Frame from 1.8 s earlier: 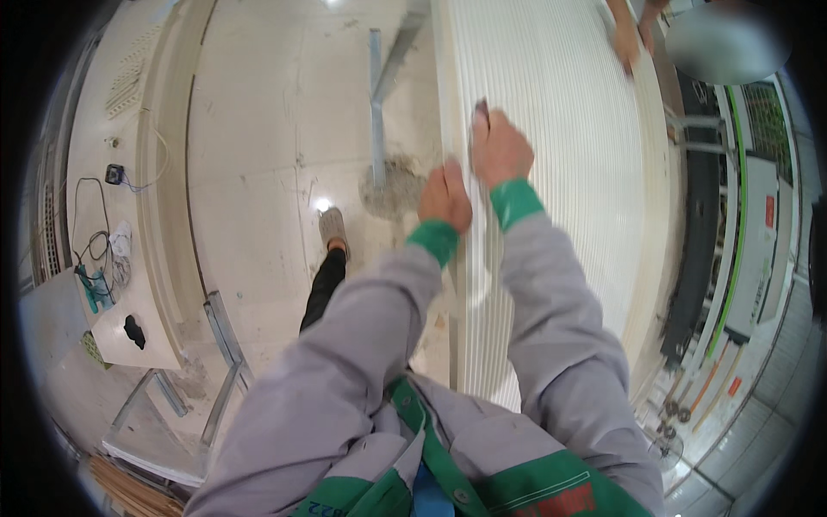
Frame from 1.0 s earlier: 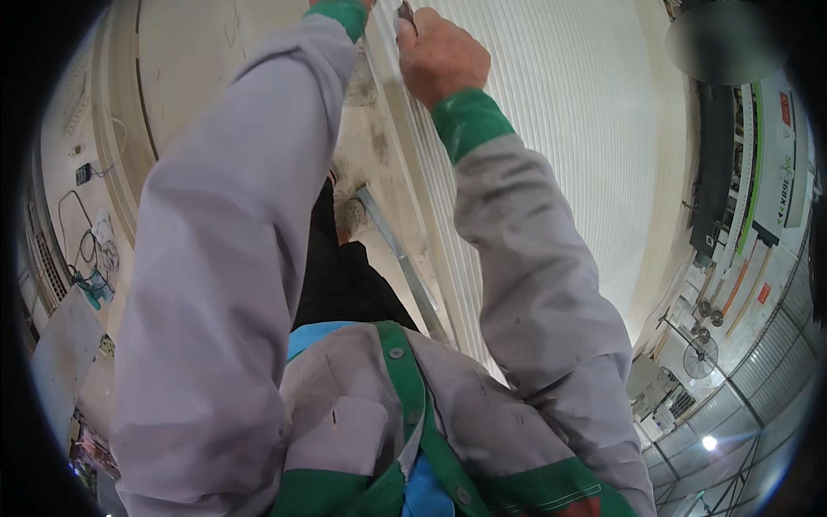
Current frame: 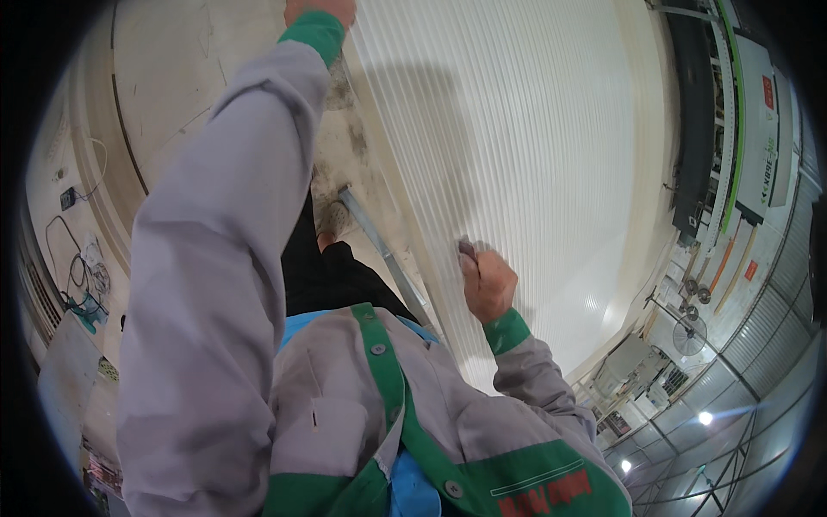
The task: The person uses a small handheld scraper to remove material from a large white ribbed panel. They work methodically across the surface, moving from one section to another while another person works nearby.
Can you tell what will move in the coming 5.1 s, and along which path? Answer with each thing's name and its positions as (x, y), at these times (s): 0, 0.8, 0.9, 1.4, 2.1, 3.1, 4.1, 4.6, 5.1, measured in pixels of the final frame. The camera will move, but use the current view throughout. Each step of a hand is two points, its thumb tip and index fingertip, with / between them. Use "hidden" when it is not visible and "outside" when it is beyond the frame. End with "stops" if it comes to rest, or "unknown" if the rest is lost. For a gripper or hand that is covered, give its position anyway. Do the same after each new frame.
small brown sandpaper scraper: (467, 248) (448, 171) (427, 92) outside (470, 292) outside (468, 294) outside (409, 58)
left hand: outside outside outside/(338, 6) outside/(337, 3) outside outside/(349, 8) outside stops
right hand: (468, 259)/(476, 271) (443, 179)/(454, 188) (420, 99)/(434, 110) outside (468, 299)/(468, 294) outside (464, 297)/(470, 307) outside (404, 64)/(416, 75)

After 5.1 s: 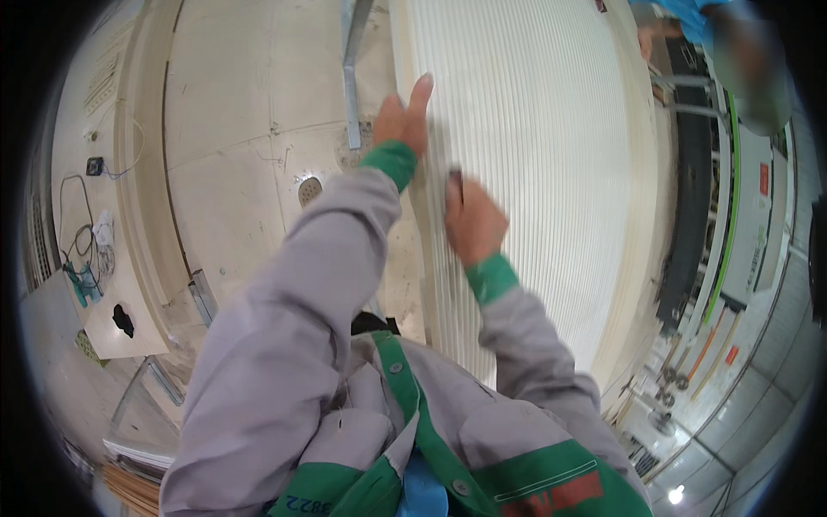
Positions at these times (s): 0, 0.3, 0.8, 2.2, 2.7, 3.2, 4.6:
small brown sandpaper scraper: (456, 180) (461, 394) (466, 404) (471, 330) (475, 382) (480, 119) hidden
left hand: (428, 83)/(406, 103) (441, 84)/(391, 92) (433, 74)/(387, 83) (445, 88)/(398, 99) (439, 84)/(395, 94) (447, 92)/(402, 103) (430, 84)/(414, 111)
right hand: (452, 186)/(457, 193) (459, 394)/(464, 403) (461, 407)/(465, 415) (468, 331)/(471, 336) (473, 382)/(477, 392) (477, 126)/(487, 142) (452, 3)/(465, 14)

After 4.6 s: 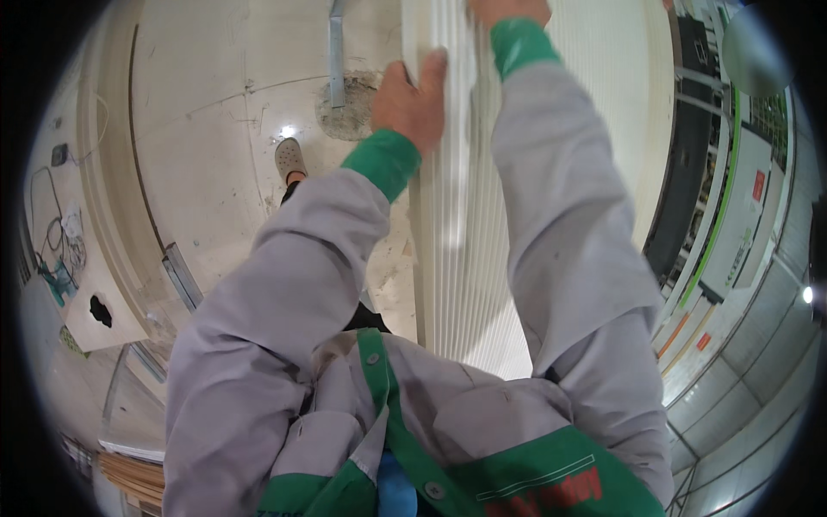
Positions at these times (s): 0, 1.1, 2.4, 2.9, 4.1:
small brown sandpaper scraper: hidden (487, 124) (463, 361) (491, 84) (483, 242)
left hand: (445, 54)/(417, 82) (414, 44)/(412, 59) (466, 80)/(382, 41) (473, 89)/(391, 48) (430, 51)/(384, 43)
right hand: outside (485, 131)/(487, 139) (459, 364)/(463, 374) (490, 89)/(491, 101) (478, 250)/(477, 247)

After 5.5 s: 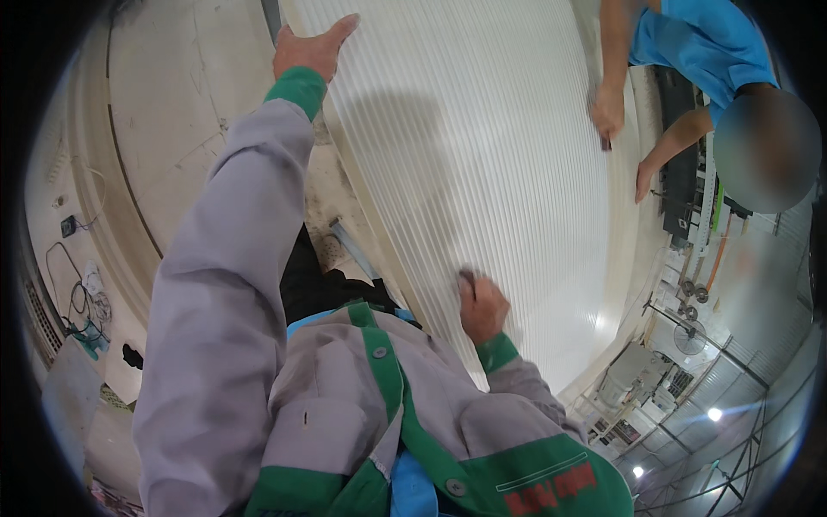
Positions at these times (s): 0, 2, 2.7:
small brown sandpaper scraper: (467, 277) outside (469, 307)
left hand: (356, 21)/(304, 32) (316, 29)/(301, 44) (370, 31)/(272, 11)
right hand: (463, 281)/(470, 288) outside (464, 311)/(476, 324)

